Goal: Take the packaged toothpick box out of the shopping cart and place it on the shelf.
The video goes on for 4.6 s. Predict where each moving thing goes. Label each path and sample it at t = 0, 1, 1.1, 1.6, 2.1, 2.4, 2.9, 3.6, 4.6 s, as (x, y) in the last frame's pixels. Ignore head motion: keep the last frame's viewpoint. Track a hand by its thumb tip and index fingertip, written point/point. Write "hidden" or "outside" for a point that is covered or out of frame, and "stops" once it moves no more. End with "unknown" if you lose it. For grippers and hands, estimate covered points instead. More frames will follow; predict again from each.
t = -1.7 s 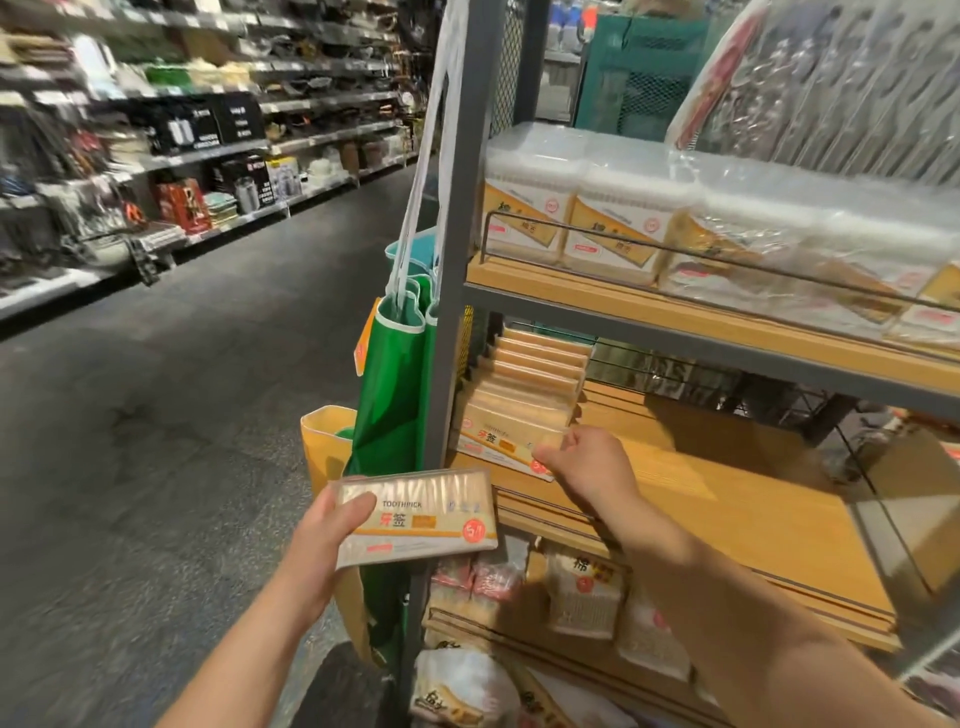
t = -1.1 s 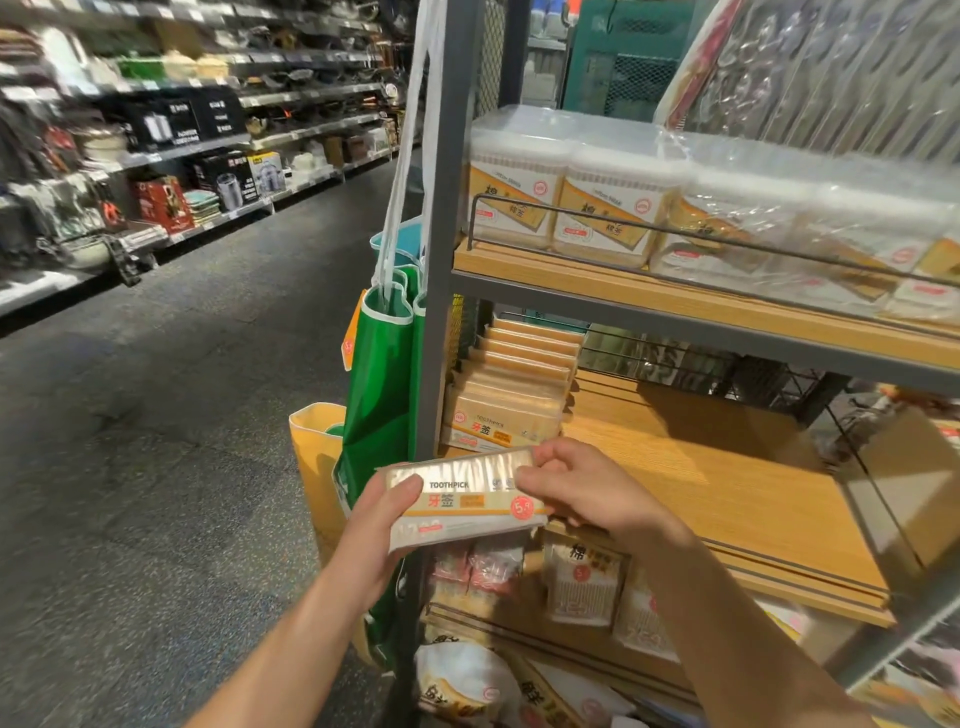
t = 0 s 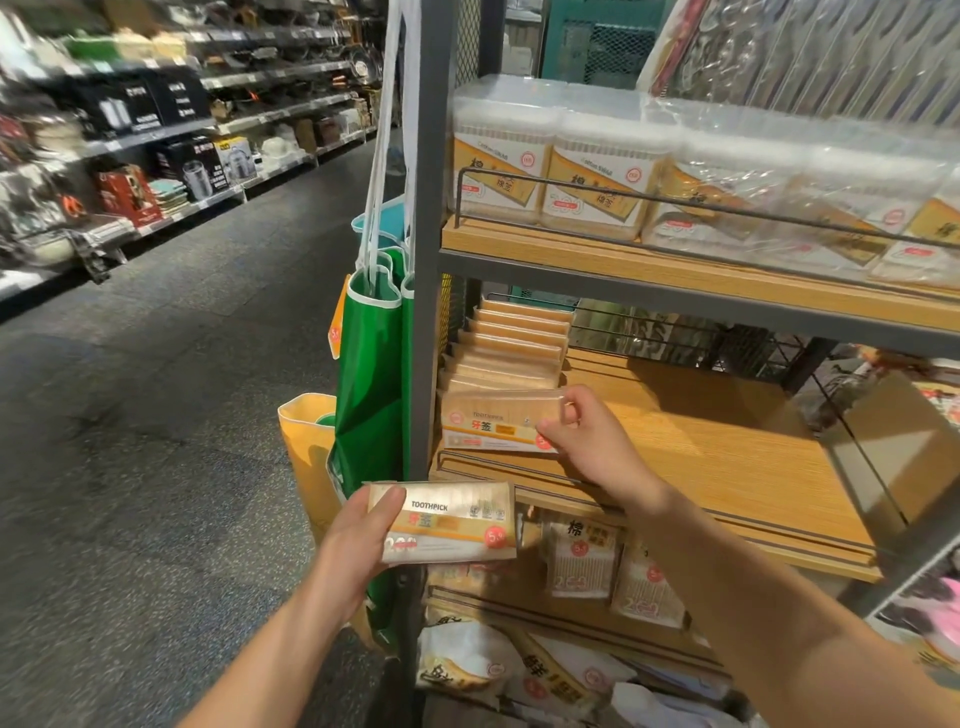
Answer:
flat yellow toothpick box: (444, 521) (519, 461) (540, 434) (503, 450) (501, 449) (501, 449) hidden hidden hidden
left hand: (402, 492)/(411, 495) (465, 454)/(476, 444) (462, 451)/(465, 437) (445, 474)/(446, 462) (493, 490)/(508, 490) (746, 593)/(763, 609) outside outside outside
right hand: (537, 419)/(544, 403) (560, 464)/(555, 459) (585, 444)/(576, 429) (544, 456)/(571, 466) (572, 453)/(589, 471) (851, 593)/(870, 629) unknown

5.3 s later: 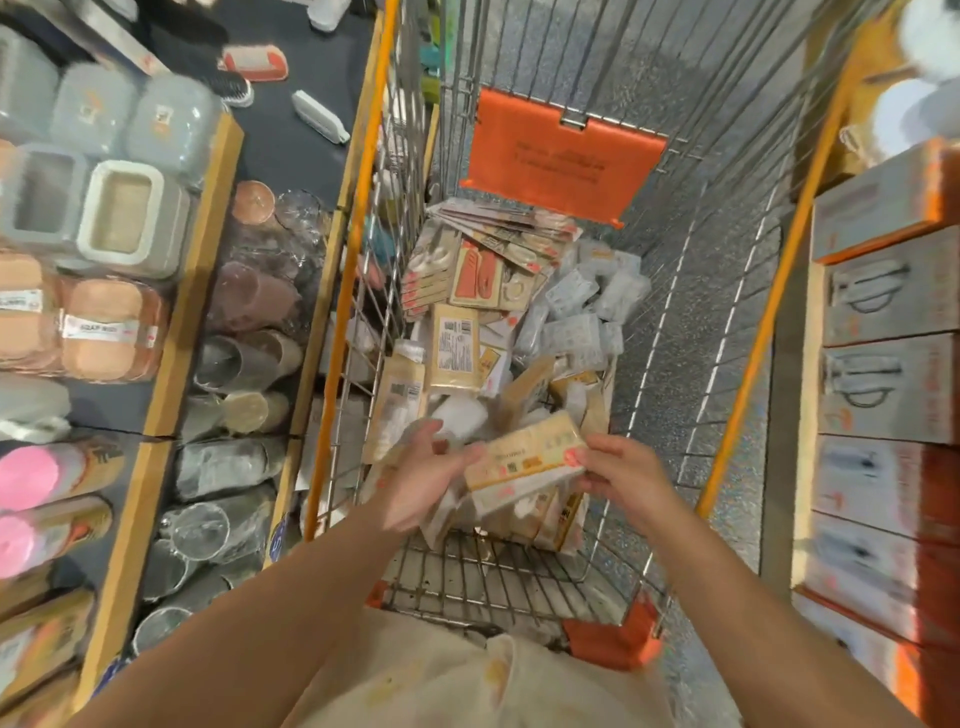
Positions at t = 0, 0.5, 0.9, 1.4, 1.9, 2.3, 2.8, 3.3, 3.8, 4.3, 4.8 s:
flat yellow toothpick box: (523, 462) (449, 433) (423, 446) (428, 451) (416, 463) hidden hidden hidden hidden hidden hidden
flat yellow toothpick box: hidden (518, 487) (519, 501) (522, 502) (502, 459) (460, 457) (436, 426) (460, 419) outside outside hidden
flat yellow toothpick box: hidden (464, 511) (464, 511) (464, 511) (464, 511) (464, 511) (462, 498) (533, 473) (655, 727) outside hidden
left hand: (479, 451)/(454, 427) (438, 435)/(415, 425) (412, 451)/(396, 443) (415, 449)/(405, 443) (425, 448)/(423, 445) (436, 453)/(419, 441) (422, 428)/(391, 425) (441, 426)/(414, 417) outside unknown
right hand: (566, 459)/(571, 450) (520, 464)/(544, 443) (531, 506)/(558, 462) (522, 508)/(532, 471) (527, 447)/(533, 432) (517, 431)/(503, 445) (480, 458)/(490, 464) (570, 471)/(574, 465) (678, 702)/(659, 604) outside unknown

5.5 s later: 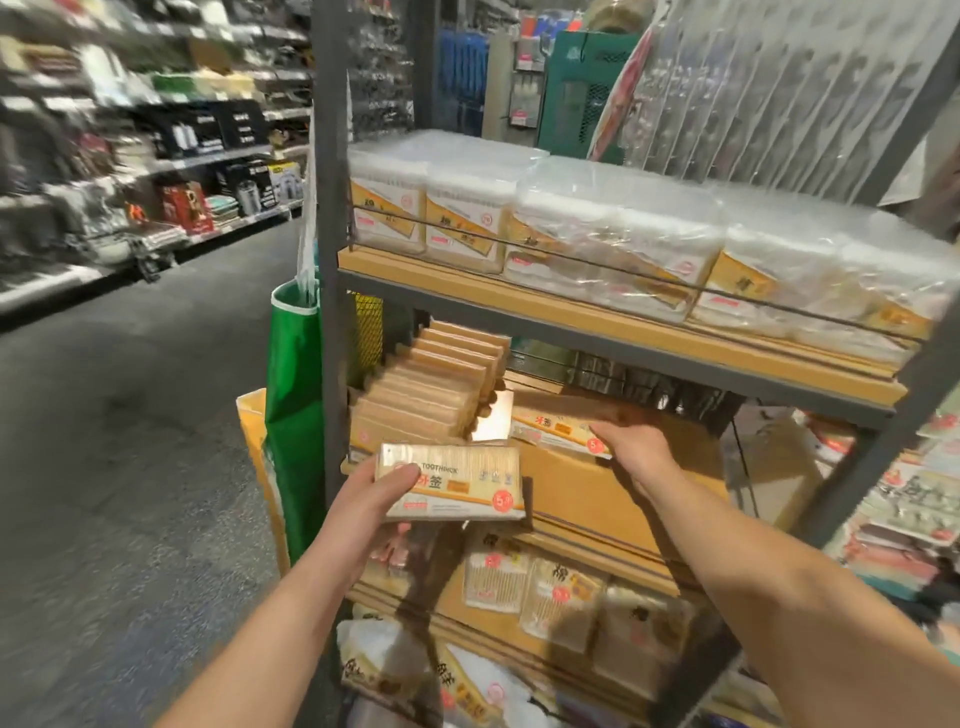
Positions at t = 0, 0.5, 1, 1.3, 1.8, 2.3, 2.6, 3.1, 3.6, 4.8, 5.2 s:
flat yellow toothpick box: hidden hidden hidden hidden (431, 454) (450, 473) (442, 477) (438, 483) (499, 460) (536, 393) (540, 400)
flat yellow toothpick box: (451, 482) (464, 474) (473, 470) (485, 452) (502, 460) (558, 405) (538, 389) (540, 382) (543, 376) (543, 376) hidden
flat yellow toothpick box: (562, 426) (552, 397) (543, 372) (548, 362) (548, 362) (548, 362) (548, 362) (548, 362) (548, 362) (548, 362) hidden
left hand: (427, 467)/(431, 462) (438, 463)/(437, 455) (439, 462)/(439, 454) (453, 454)/(449, 444) (455, 452)/(442, 443) (412, 464)/(421, 463) (401, 467)/(413, 466) (397, 471)/(411, 471) (453, 447)/(461, 444) (473, 470)/(480, 469) (621, 576)/(630, 585)

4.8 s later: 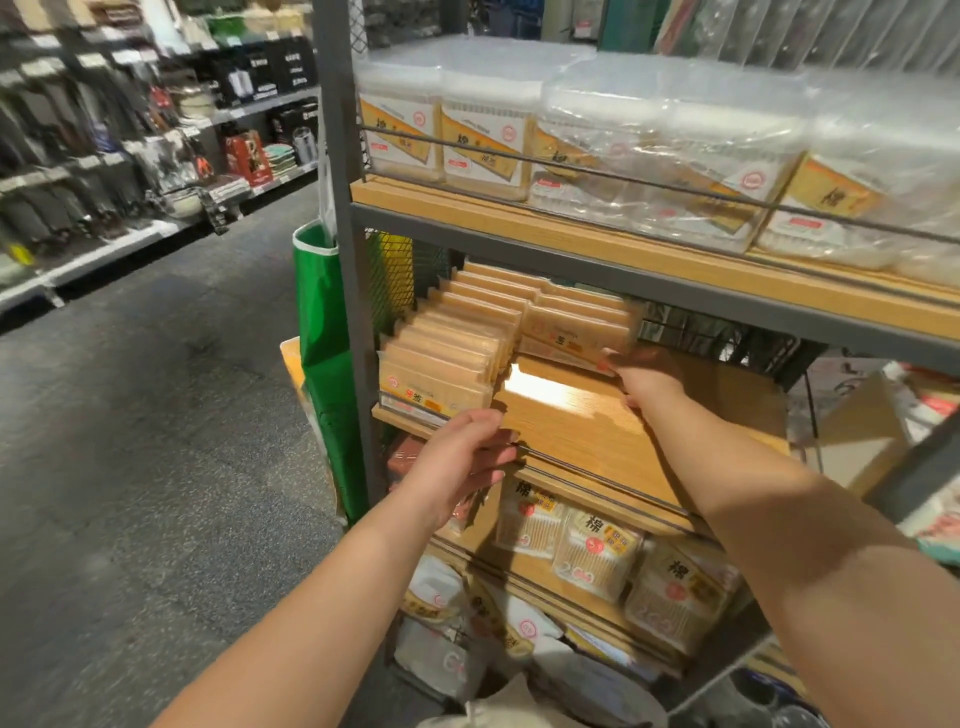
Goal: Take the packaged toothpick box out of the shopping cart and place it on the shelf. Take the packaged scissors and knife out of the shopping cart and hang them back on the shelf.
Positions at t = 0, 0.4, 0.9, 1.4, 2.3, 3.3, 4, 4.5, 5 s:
left hand: (498, 418)/(507, 417) (654, 535)/(662, 546) outside unknown
right hand: (600, 348)/(618, 366) (757, 547)/(762, 547) unknown

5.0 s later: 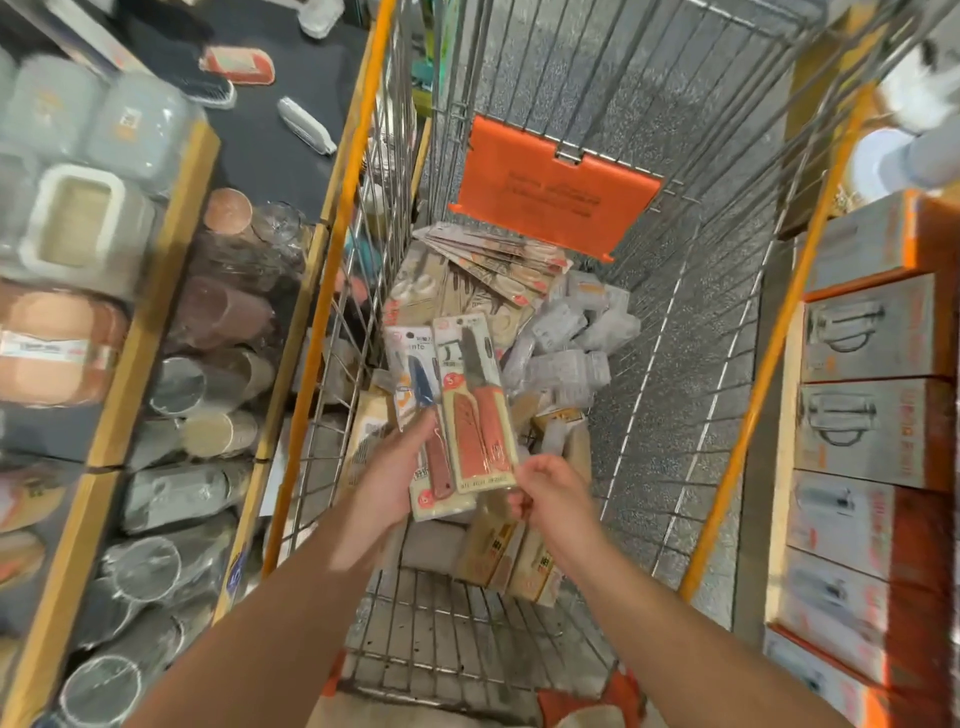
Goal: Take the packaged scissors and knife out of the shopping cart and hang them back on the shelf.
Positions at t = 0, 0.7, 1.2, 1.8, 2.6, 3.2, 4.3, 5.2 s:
packaged knife with dark red handle: (425, 423) (381, 343) hidden hidden hidden hidden hidden hidden
packaged knife with coral handle and sheath: (474, 402) (423, 406) (420, 407) (381, 348) (377, 348) hidden hidden hidden
packaged scissors with cream handles: (506, 318) (506, 318) (503, 342) (425, 426) (426, 427) (452, 511) hidden hidden
packaged knife with beige handle: hidden hidden hidden (495, 323) (513, 346) (622, 466) hidden hidden
left hand: (438, 410)/(458, 415) (443, 427)/(432, 416) (440, 428)/(429, 410) (439, 439)/(426, 412) (432, 439)/(429, 417) (489, 536)/(465, 512) unknown
right hand: (516, 474)/(511, 477) (514, 331)/(512, 352) (516, 383)/(520, 385) (483, 418)/(471, 455) (522, 349)/(537, 347) (615, 504)/(622, 491) unknown

